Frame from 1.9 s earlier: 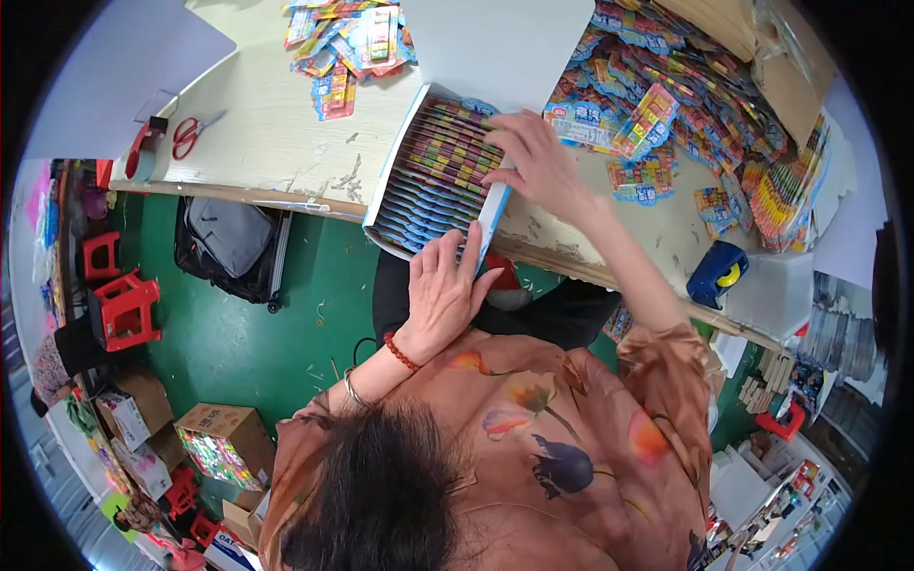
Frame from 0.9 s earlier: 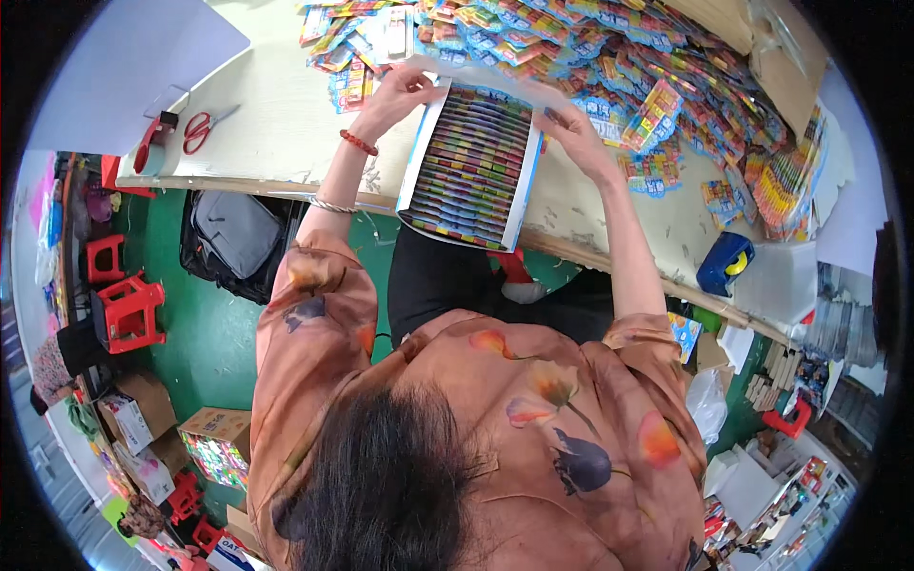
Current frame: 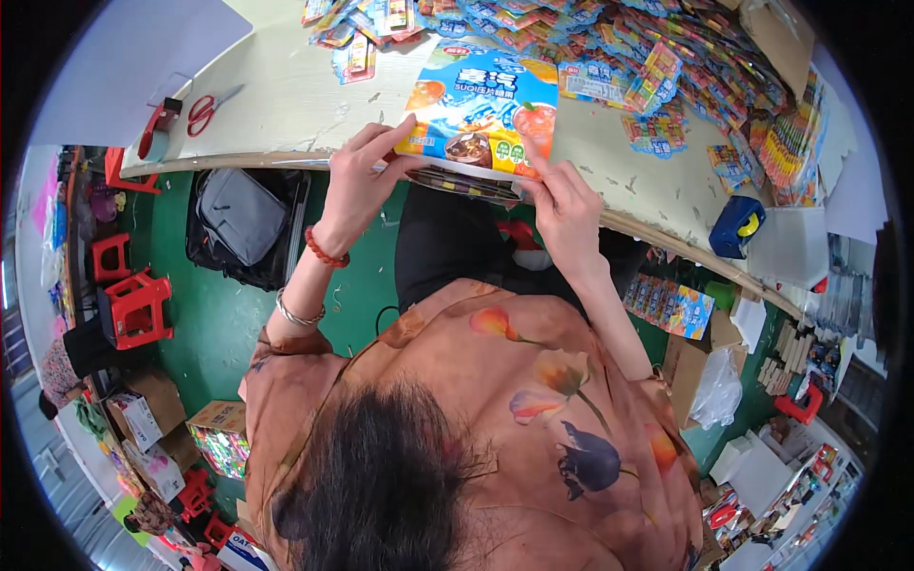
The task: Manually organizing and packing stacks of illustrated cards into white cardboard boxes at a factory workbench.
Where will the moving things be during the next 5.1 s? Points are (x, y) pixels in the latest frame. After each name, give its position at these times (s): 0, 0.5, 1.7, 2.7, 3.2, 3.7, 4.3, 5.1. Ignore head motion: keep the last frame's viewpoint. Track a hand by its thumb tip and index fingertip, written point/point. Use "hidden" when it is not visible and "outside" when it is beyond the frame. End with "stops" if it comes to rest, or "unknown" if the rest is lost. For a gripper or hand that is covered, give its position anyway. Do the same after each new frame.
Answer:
printed blue display box filled with cards: (480, 117) (476, 124) (487, 104) (497, 98) (488, 97) (490, 98) (493, 99) (654, 307)
left hand: (420, 166)/(420, 118) (412, 188)/(423, 156) (452, 167)/(466, 154) (467, 159)/(479, 143) (475, 164)/(487, 145) (484, 176)/(500, 148) (473, 169)/(488, 142) (599, 311)/(644, 267)
right hand: (526, 186)/(524, 141) (514, 202)/(511, 182) (679, 196)/(692, 189) (716, 255)/(717, 253) (583, 176)/(577, 179) (500, 173)/(492, 177) (589, 149)/(576, 145) (655, 364)/(668, 326)

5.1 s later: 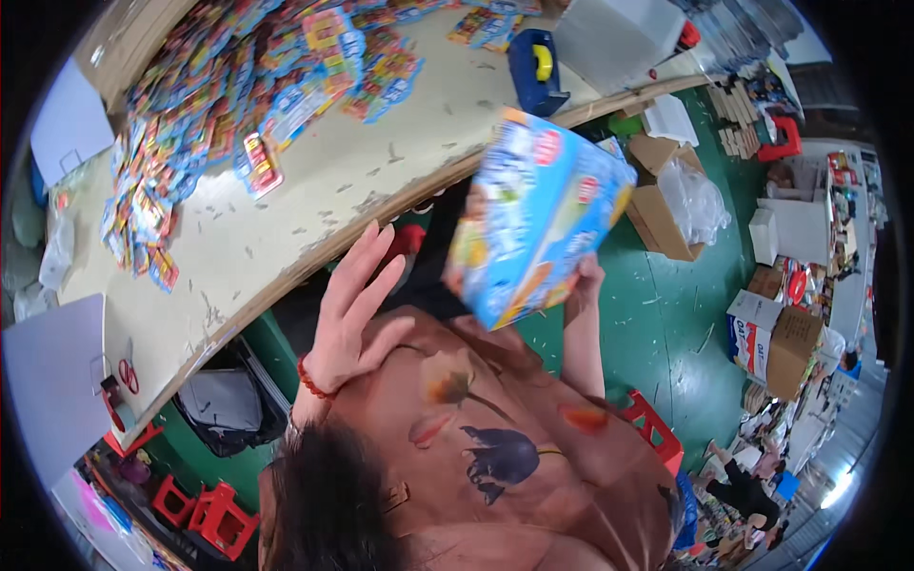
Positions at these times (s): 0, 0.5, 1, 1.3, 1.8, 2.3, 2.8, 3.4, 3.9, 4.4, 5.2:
printed blue display box filled with cards: (536, 217) (624, 182) (617, 172) (610, 167) stops
empty display box with white interior: hidden hidden hidden hidden hidden hidden hidden outside (275, 31) (238, 228) (227, 215)
left hand: (411, 324)/(403, 260) (383, 281)/(392, 258) (392, 274)/(397, 250) (389, 272)/(394, 248) (360, 269)/(362, 246) (291, 283)/(283, 260) (274, 258)/(270, 237) (289, 248)/(288, 224) (275, 133)/(167, 146) (219, 234)/(208, 241) (235, 268)/(233, 257)
right hand: (576, 269)/(566, 219) (631, 203)/(638, 196) (621, 194)/(624, 189) (617, 189)/(621, 187) (492, 100)/(492, 87) (304, 35)/(305, 37) (638, 22)/(646, 13) outside (347, 127)/(331, 87) (252, 212)/(236, 163) (251, 133)/(232, 128)

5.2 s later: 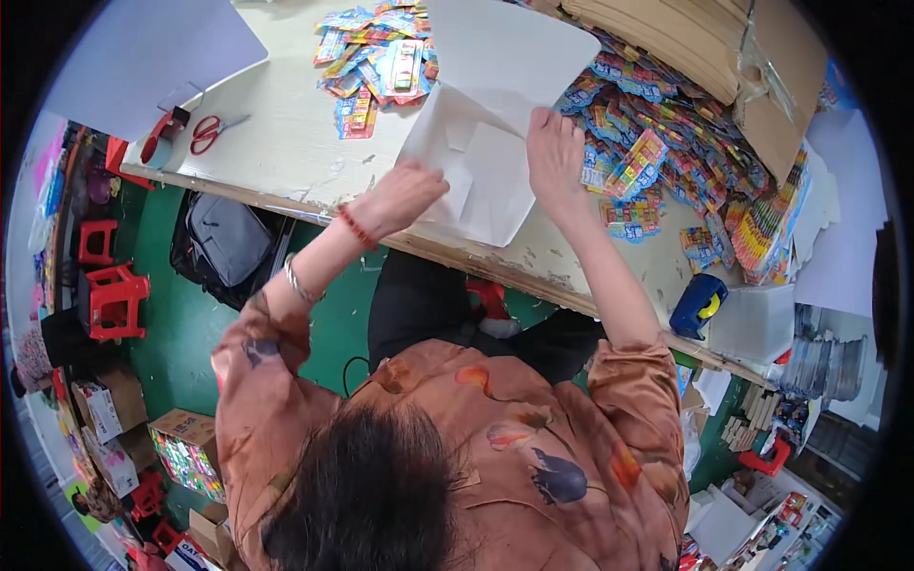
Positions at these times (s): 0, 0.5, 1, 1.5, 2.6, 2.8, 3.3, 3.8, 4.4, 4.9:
empty display box with white interior: (468, 164) (458, 172) (430, 154) (455, 157) (455, 157) (446, 158) (426, 160) (405, 151) (414, 152) (414, 152)
clear ridged plastic tray: hidden hidden hidden (755, 322) (546, 101) (447, 122) (428, 167) (413, 163) stops
left hand: (429, 202)/(433, 191) (455, 231)/(440, 212) (443, 215)/(420, 190) (441, 185)/(431, 168) (477, 147)/(390, 80) (422, 151)/(393, 110) (450, 204)/(442, 176) (428, 206)/(427, 174) (475, 188)/(485, 148) (544, 242)/(559, 218)
right hand: (546, 143)/(543, 125) (467, 180)/(469, 169) (753, 280)/(764, 282) (760, 331)/(760, 333) (627, 103)/(629, 94) (465, 67)/(459, 57) (484, 120)/(482, 112) (654, 78)/(660, 96) (671, 61)/(670, 68) (661, 54)/(663, 63)

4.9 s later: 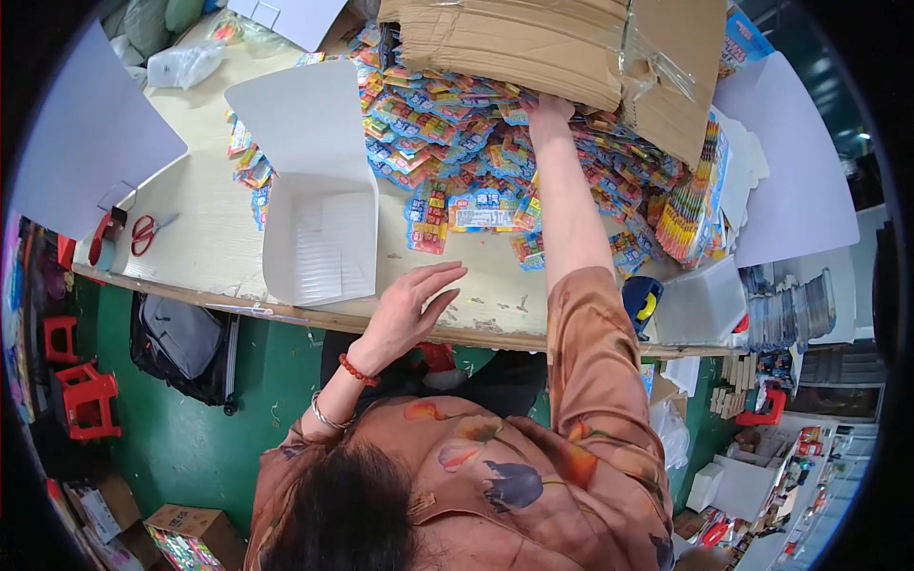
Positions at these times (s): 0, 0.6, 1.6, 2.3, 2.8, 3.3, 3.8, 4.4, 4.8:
stack of colorful illustrated cards: hidden hidden (502, 135) (502, 157) (483, 185) (455, 206) (440, 222) (418, 277) (415, 278)
left hand: (455, 295)/(464, 268) (489, 257)/(502, 240) (461, 91)/(489, 107) (496, 165)/(484, 156) (484, 194)/(472, 185) (468, 227)/(437, 210) (451, 251)/(431, 234) (434, 303)/(406, 280) (432, 301)/(407, 279)
right hand: (551, 72)/(556, 81) (561, 71)/(556, 60) (538, 128)/(548, 121) (544, 162)/(541, 147) (523, 187)/(519, 176) (493, 223)/(487, 211) (488, 225)/(481, 219) (499, 236)/(528, 235) (464, 285)/(445, 256)

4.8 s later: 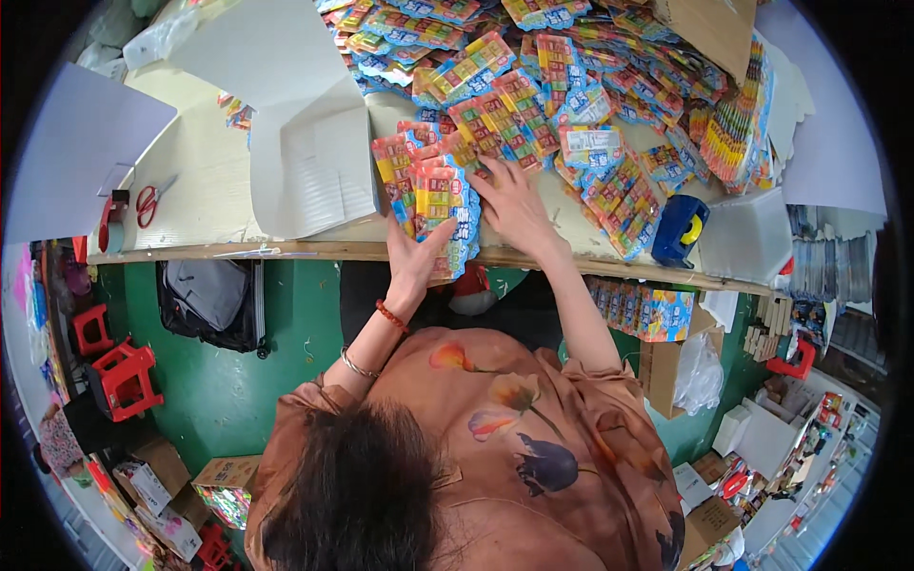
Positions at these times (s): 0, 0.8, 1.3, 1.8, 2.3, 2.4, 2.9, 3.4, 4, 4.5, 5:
stack of colorful illustrated cards: (433, 197) (440, 199) (435, 195) (468, 175) (501, 146) (501, 153) (483, 195) (497, 214) (500, 218) (514, 201) (506, 202)
left hand: (453, 221)/(424, 200) (437, 202)/(429, 195) (444, 202)/(428, 183) (469, 200)/(459, 179) (473, 166)/(413, 133) (469, 175)/(376, 123) (471, 230)/(418, 151) (468, 239)/(474, 181) (477, 237)/(481, 172) (473, 234)/(484, 192) (469, 236)/(476, 195)
right hand: (489, 202)/(465, 171) (538, 192)/(536, 178) (461, 214)/(460, 185) (491, 225)/(494, 175) (531, 182)/(533, 141) (538, 191)/(533, 146) (524, 221)/(508, 167) (524, 232)/(519, 189) (528, 209)/(521, 192) (578, 161)/(570, 153) (528, 174)/(521, 162)

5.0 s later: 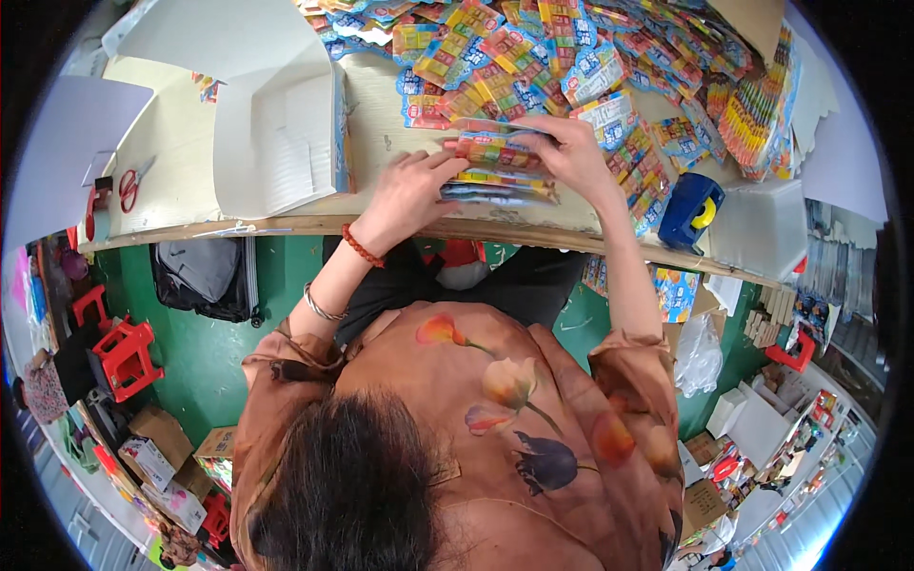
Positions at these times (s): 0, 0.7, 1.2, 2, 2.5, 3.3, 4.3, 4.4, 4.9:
stack of colorful illustrated cards: (497, 168) (491, 177) (484, 168) (464, 184) (457, 193) (462, 194) (460, 198) (463, 191) (456, 183)
illustrated card with white label back: (606, 118) (606, 118) (606, 118) (567, 137) (494, 160) hidden hidden hidden hidden
small bunch of colorful illustrated cards: hidden hidden (507, 97) (507, 97) (507, 97) (508, 99) (475, 154) (467, 151) hidden
left hand: (456, 205)/(462, 161) (469, 194)/(425, 103) (466, 198)/(409, 99) (442, 213)/(414, 124) (437, 221)/(430, 142) (433, 216)/(443, 151) (436, 225)/(415, 134) (441, 223)/(406, 125) (439, 221)/(398, 128)
right hand: (522, 137)/(514, 124) (551, 148)/(499, 151) (555, 188)/(538, 141) (616, 145)/(619, 141) (538, 145)/(533, 148) (522, 121)/(553, 115) (534, 155)/(525, 144) (521, 155)/(510, 144) (556, 189)/(530, 136)

